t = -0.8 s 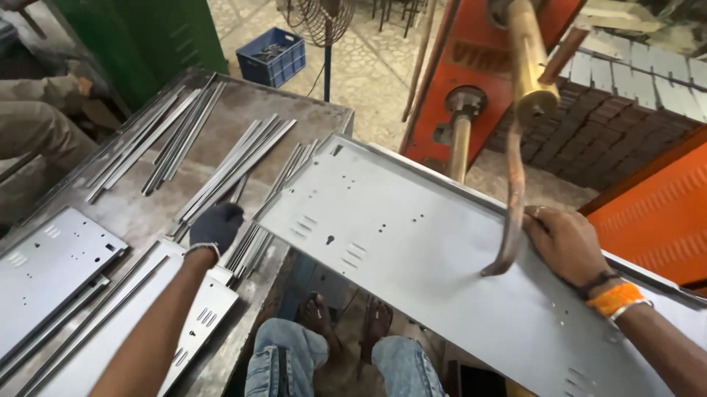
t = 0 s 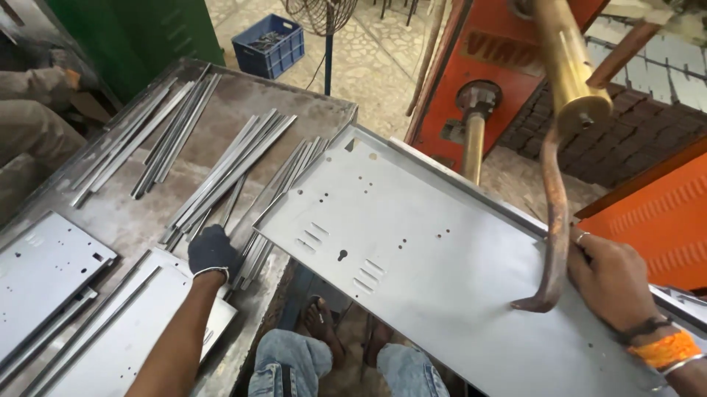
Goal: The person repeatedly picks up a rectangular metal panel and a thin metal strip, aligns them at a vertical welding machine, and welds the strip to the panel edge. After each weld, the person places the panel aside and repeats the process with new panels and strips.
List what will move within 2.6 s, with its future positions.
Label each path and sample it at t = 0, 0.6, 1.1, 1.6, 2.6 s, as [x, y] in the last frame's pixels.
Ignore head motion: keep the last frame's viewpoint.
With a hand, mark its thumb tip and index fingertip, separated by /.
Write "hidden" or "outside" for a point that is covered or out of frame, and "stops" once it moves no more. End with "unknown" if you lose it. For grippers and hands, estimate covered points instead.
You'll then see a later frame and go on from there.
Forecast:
large grey metal panel with vent slots: [492, 281] [500, 304] [493, 294] [497, 299] [505, 320]
thin metal strip: [226, 204] [186, 239] [219, 258] [281, 256] [463, 231]
left hand: [228, 241]/[223, 241] [126, 296]/[136, 286] [165, 324]/[172, 326] [70, 309]/[87, 290] [374, 233]/[372, 235]
right hand: [569, 254]/[573, 244] [537, 233]/[536, 226] [542, 226]/[544, 223] [532, 224]/[529, 217] [538, 216]/[538, 210]

